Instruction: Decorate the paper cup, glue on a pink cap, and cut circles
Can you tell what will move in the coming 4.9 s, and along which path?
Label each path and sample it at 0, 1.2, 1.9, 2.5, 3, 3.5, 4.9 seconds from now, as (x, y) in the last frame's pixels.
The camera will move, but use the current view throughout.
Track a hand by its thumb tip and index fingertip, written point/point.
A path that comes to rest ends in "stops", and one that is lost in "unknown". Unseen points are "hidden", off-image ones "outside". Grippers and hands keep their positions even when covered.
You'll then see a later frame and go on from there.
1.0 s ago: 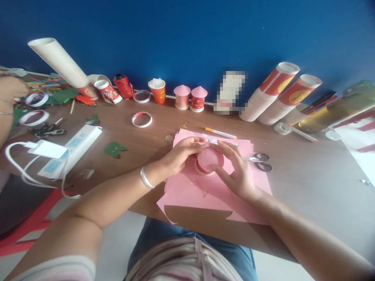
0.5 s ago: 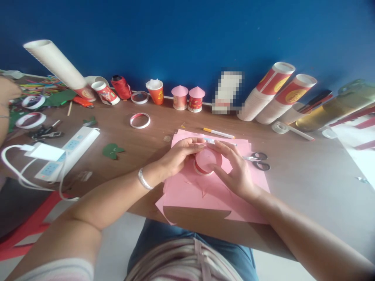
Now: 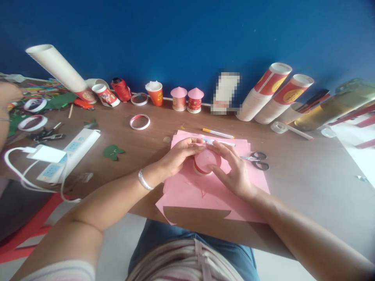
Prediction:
left hand: (205, 146)/(204, 144) (210, 170)/(211, 138) (212, 171)/(213, 142) (214, 168)/(215, 145) (212, 167)/(214, 145) (213, 169)/(214, 140) (203, 179)/(205, 138)
right hand: (208, 165)/(213, 140) (211, 164)/(220, 139) (217, 160)/(223, 137) (217, 155)/(217, 136) (219, 151)/(216, 136) (220, 155)/(216, 139) (223, 154)/(219, 142)

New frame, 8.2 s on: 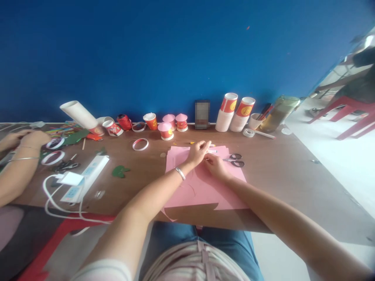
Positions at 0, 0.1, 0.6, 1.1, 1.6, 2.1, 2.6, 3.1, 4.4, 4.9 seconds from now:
left hand: (212, 141)/(204, 152) (207, 142)/(198, 152) (202, 142)/(195, 152) (204, 140)/(199, 147) (227, 127)/(221, 117) (191, 135)/(192, 132) (166, 148)/(167, 149) (142, 150)/(141, 149) (154, 173)/(154, 174) (144, 150)/(146, 152)
right hand: (204, 161)/(200, 161) (205, 160)/(201, 159) (233, 112)/(233, 104) (223, 103)/(225, 95) (227, 100)/(227, 92) (208, 129)/(202, 118) (211, 130)/(206, 122) (214, 155)/(208, 152) (213, 166)/(208, 166) (214, 166)/(208, 166)

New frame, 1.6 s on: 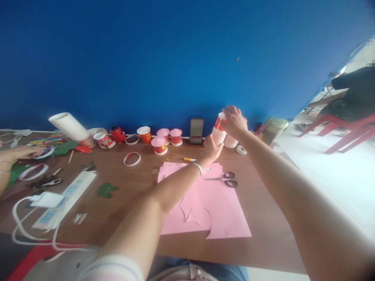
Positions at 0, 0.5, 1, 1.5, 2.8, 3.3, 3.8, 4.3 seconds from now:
cut paper cup rim ring: (132, 159) (132, 159) (132, 159) (133, 160) (131, 161) (132, 161) (198, 190) (196, 189)
left hand: (221, 144)/(215, 134) (184, 152)/(186, 148) (158, 166)/(159, 166) (133, 166)/(133, 164) (143, 192)/(144, 194) (135, 167)/(137, 168) (192, 196)/(190, 203) (187, 191)/(193, 175)
right hand: (221, 119)/(220, 111) (202, 145)/(197, 134) (205, 147)/(200, 138) (207, 175)/(201, 171) (206, 186)/(201, 185) (207, 185)/(202, 185) (211, 180)/(206, 179) (209, 183)/(205, 182)

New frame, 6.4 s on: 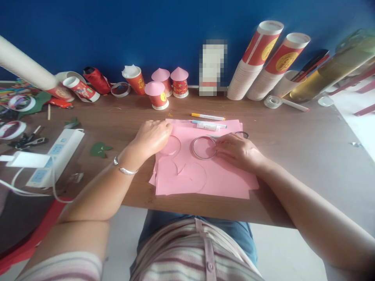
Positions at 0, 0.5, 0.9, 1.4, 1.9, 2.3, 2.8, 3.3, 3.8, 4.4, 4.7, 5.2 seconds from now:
cut paper cup rim ring: (204, 148) (206, 147) (205, 147) (197, 172) (198, 174) (197, 175) (194, 171) stops
pink paper sheet with circular cutouts: (196, 162) (186, 160) (184, 158) (183, 155) (183, 155) (183, 155) (184, 153) (183, 151) (183, 152) (179, 159) stops
left hand: (161, 132)/(165, 134) (146, 132)/(145, 136) (167, 132)/(167, 124) (167, 130)/(159, 127) (165, 125)/(158, 125) (165, 122)/(158, 121) (162, 121)/(155, 121) (159, 122)/(153, 123) (166, 118)/(166, 119) (188, 145)/(189, 147) stops
right hand: (219, 151)/(214, 149) (221, 151)/(216, 151) (220, 151)/(215, 151) (214, 171)/(209, 172) (217, 172)/(207, 172) (217, 172)/(206, 172) (220, 151)/(209, 146) (212, 176)/(201, 154) (215, 161)/(207, 154) (209, 178)/(202, 179) stops

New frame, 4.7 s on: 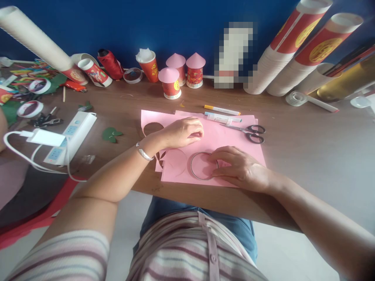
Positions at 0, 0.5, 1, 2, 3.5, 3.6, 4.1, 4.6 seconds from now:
white marker with blue end: (223, 117) (223, 117) (223, 117) (223, 117) (247, 110) (241, 113) (240, 133) (281, 122)
light blue marker cap: (208, 114) (208, 114) (208, 114) (208, 114) (237, 94) (227, 98) (213, 131) (215, 117)
left hand: (199, 136)/(199, 140) (199, 136)/(200, 140) (202, 138)/(203, 137) (209, 178)/(207, 155) (209, 175)/(209, 152) (208, 162)/(211, 142) (214, 133)/(206, 130) (215, 121)/(210, 116)
right hand: (218, 174)/(210, 174) (218, 173)/(211, 173) (229, 152)/(219, 148) (235, 138)/(230, 138) (250, 128)/(251, 132) (249, 130)/(251, 134) (253, 138)/(249, 135) (289, 110)/(279, 118)

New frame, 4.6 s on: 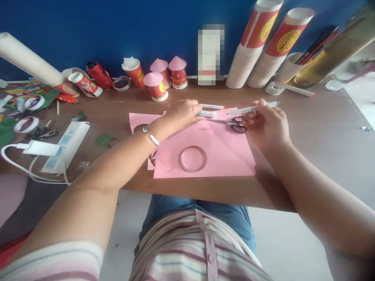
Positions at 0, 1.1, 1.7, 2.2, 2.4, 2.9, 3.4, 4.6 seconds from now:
white marker with blue end: (252, 108) (218, 126) (169, 144) (173, 141) (180, 132) (209, 131) (226, 153) (214, 196)
left hand: (200, 117)/(196, 114) (213, 201)/(210, 159) (215, 200)/(209, 158) (212, 196)/(209, 159) (212, 196)/(209, 160) (210, 196)/(210, 160) stops
right hand: (258, 97)/(254, 106) (218, 120)/(219, 125) (160, 146)/(173, 148) (166, 140)/(176, 143) (174, 132)/(184, 135) (202, 130)/(210, 138) (222, 153)/(220, 155) (213, 200)/(204, 195)

